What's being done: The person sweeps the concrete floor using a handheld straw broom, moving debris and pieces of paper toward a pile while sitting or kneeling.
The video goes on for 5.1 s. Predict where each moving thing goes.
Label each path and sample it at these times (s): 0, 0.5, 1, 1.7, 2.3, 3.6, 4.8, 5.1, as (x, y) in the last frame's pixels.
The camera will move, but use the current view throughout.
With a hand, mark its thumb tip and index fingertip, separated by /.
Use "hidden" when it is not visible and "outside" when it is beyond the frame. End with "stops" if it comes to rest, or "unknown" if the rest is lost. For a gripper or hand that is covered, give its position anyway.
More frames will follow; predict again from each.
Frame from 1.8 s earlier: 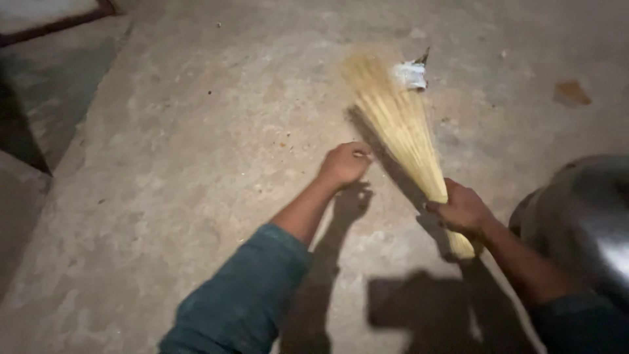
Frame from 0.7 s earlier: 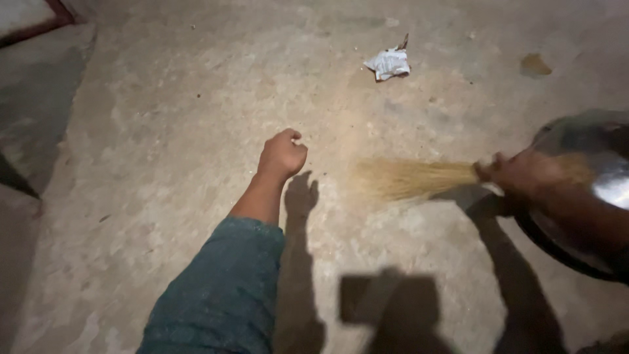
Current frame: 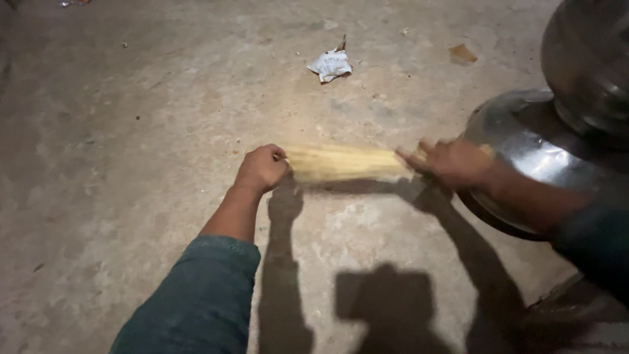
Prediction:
straw hand broom: (378, 163) (342, 176) (375, 120) (350, 134) (375, 130) (398, 126) (296, 227) (389, 133)
left hand: (284, 163)/(282, 156) (237, 139)/(233, 124) (211, 151)/(206, 139) (237, 154)/(233, 144) (234, 160)/(231, 150) (251, 160)/(250, 150) (247, 152)/(224, 131) (242, 160)/(202, 127)
right hand: (428, 168)/(400, 152) (383, 200)/(368, 179) (379, 148)/(378, 132) (362, 164)/(364, 139) (381, 153)/(382, 143) (391, 152)/(406, 146) (332, 224)/(318, 209) (391, 155)/(403, 160)

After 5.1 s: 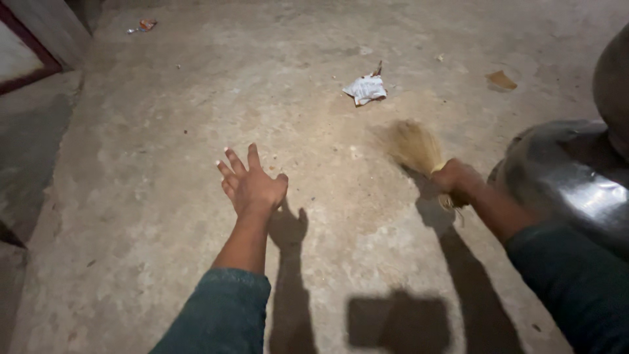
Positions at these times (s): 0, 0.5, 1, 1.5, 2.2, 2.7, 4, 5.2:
straw hand broom: (428, 159) (325, 232) (332, 168) (397, 162) (365, 175) (230, 248) (326, 163) (132, 259)
left hand: (284, 179)/(250, 146) (290, 186)/(283, 176) (275, 185)/(267, 172) (254, 187)/(244, 176) (256, 187)/(246, 178) (267, 169)/(258, 168) (219, 155)/(216, 157) (131, 198)/(111, 196)
right hand: (428, 182)/(441, 188) (361, 232)/(354, 227) (355, 192)/(354, 180) (400, 184)/(403, 187) (378, 191)/(381, 197) (294, 246)/(286, 230) (318, 180)/(319, 186) (189, 243)/(190, 248)

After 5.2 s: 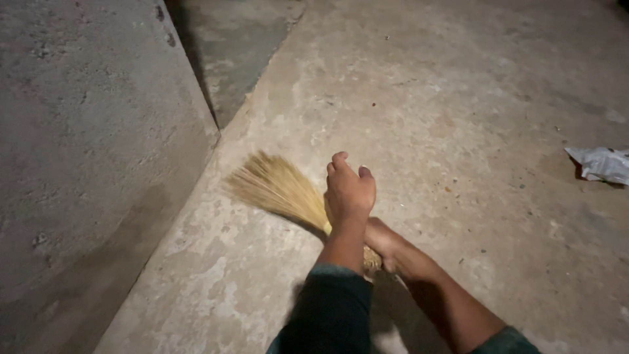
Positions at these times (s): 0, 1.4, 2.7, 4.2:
straw hand broom: (307, 205) (329, 222) (520, 189) (466, 178)
left hand: (364, 165)/(343, 152) (327, 153)/(309, 143) (541, 135)/(520, 138) (508, 84)/(492, 93)
right hand: (359, 222)/(353, 224) (364, 229)/(350, 223) (527, 210)/(521, 218) (487, 204)/(481, 199)

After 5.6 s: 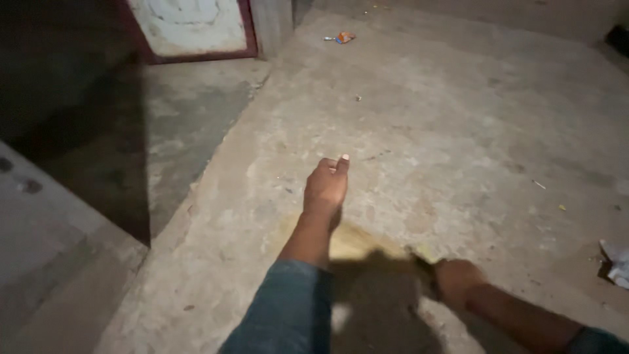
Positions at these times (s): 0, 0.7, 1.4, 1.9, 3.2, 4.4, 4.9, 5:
straw hand broom: (378, 251) (393, 230) (389, 208) (510, 202) (384, 233) (363, 206) (401, 193) (385, 190)
left hand: (347, 158)/(339, 168) (391, 169)/(378, 180) (381, 174)/(369, 182) (354, 171)/(344, 180) (331, 178)/(320, 180) (325, 177)/(306, 159) (329, 177)/(311, 162) (329, 178)/(311, 163)
right hand: (435, 283)/(414, 250) (437, 254)/(426, 216) (424, 247)/(421, 207) (515, 237)/(523, 223) (420, 256)/(411, 236) (380, 209)/(379, 216) (397, 205)/(396, 214) (402, 207)/(399, 212)

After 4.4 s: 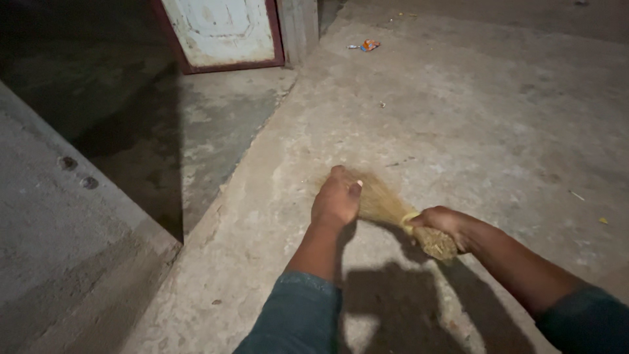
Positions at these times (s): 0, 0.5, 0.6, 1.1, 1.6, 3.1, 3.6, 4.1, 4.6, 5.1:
straw hand broom: (395, 212) (434, 201) (418, 198) (382, 220) (412, 198) (323, 198) (312, 240) (298, 270) (305, 203) (316, 204)
left hand: (358, 183)/(340, 166) (362, 183)/(344, 169) (362, 184)/(345, 170) (381, 180)/(366, 165) (334, 197)/(319, 191) (283, 207)/(279, 201) (296, 209)/(273, 181) (259, 197)/(238, 198) (273, 191)/(257, 193) (278, 194)/(262, 194)
right hand: (412, 217)/(412, 224) (430, 213)/(429, 223) (435, 215)/(432, 220) (403, 230)/(404, 231) (417, 218)/(426, 214) (327, 214)/(329, 218) (326, 245)/(324, 241) (329, 257)/(316, 248) (318, 210)/(314, 211) (326, 213)/(324, 215)

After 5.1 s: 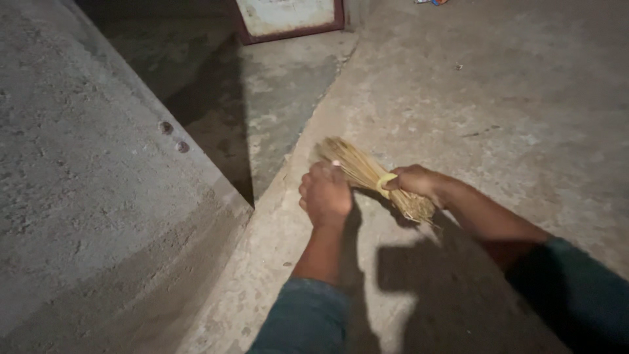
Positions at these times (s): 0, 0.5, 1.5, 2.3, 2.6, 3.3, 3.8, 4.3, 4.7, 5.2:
straw hand broom: (374, 177) (362, 179) (434, 187) (475, 162) (589, 136) (436, 176) (504, 94) (552, 107) (553, 127) (500, 129)
left hand: (337, 164)/(319, 163) (328, 163)/(312, 164) (302, 130)/(297, 139) (425, 119)/(407, 130) (447, 111)/(433, 118) (431, 98)/(424, 106) (407, 94)/(403, 100) (399, 105)/(392, 112) (408, 106)/(401, 110) (400, 99)/(391, 95)
right hand: (385, 187)/(380, 190) (370, 189)/(367, 189) (458, 202)/(464, 203) (442, 176)/(443, 181) (525, 139)/(546, 148) (480, 200)/(471, 177) (549, 123)/(533, 98) (589, 130)/(569, 109) (580, 145)/(563, 127) (532, 153)/(515, 126)

